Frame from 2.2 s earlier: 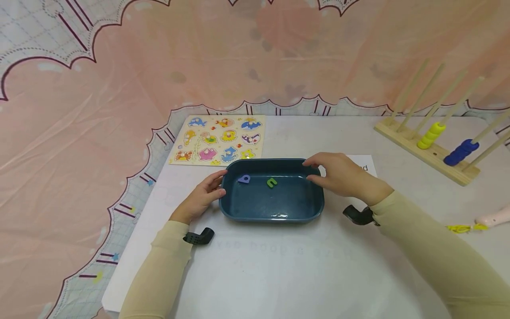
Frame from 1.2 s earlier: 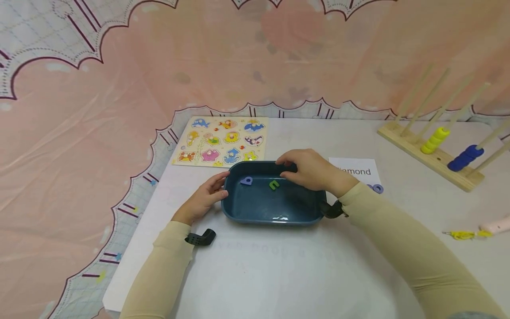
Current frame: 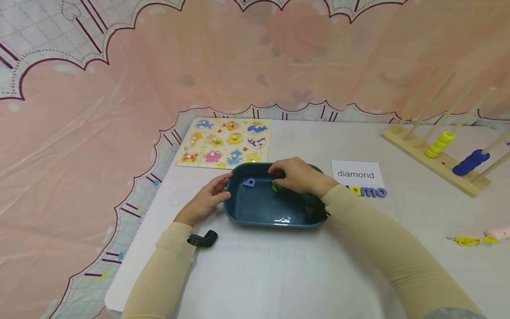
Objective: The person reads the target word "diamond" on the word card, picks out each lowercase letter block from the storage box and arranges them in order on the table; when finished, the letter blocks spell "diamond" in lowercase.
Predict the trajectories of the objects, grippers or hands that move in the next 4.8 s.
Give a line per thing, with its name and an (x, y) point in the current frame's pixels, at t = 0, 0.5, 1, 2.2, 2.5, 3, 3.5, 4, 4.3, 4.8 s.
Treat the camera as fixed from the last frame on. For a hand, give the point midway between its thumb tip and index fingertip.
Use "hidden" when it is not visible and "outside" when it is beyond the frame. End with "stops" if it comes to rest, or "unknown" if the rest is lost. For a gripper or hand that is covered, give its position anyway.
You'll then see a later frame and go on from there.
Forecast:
green letter n block: (276, 187) (275, 188) (277, 186) (270, 180) (282, 176) (317, 172) (349, 176) (373, 179) (386, 183) (393, 188)
right hand: (266, 178) (266, 184) (268, 186) (265, 180) (277, 176) (313, 173) (345, 177) (368, 180) (380, 183) (388, 187)

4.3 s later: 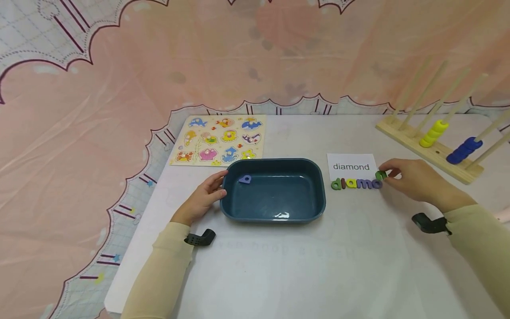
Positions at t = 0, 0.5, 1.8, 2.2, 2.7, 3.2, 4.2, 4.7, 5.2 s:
right hand: (376, 176) (383, 180) (376, 183) (376, 184) (375, 175) (353, 168) (278, 178) (266, 180) (254, 177)

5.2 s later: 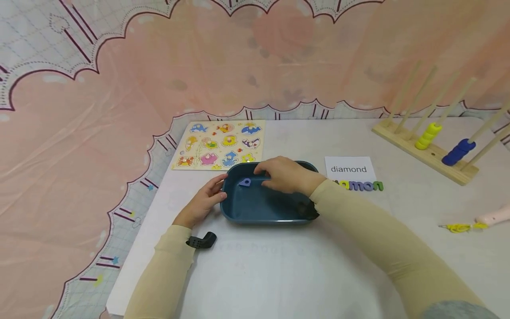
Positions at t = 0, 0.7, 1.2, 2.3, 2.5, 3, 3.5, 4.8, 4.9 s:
purple letter d block: (245, 183) (245, 184) (244, 184) (245, 189) (245, 189) (246, 191) (247, 190) (259, 182) (265, 181)
right hand: (253, 179) (242, 185) (240, 185) (241, 189) (239, 189) (236, 190) (237, 190) (253, 182) (259, 180)

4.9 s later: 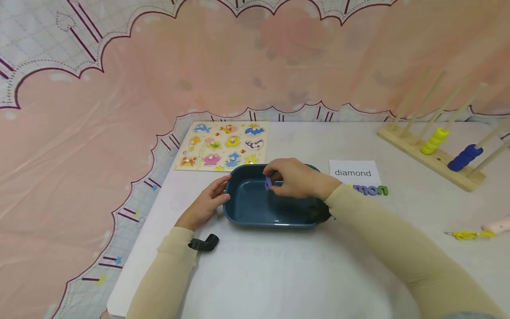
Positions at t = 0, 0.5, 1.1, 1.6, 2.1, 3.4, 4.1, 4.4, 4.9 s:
purple letter d block: (269, 183) (299, 177) (343, 178) (368, 182) (383, 185) (394, 189) stops
right hand: (262, 182) (296, 176) (340, 177) (364, 180) (378, 184) (388, 188) (385, 187) (382, 185) (355, 186)

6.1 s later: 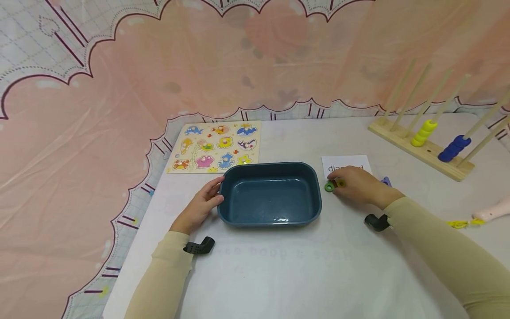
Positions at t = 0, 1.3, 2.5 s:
right hand: (325, 184) (327, 184) (336, 177)

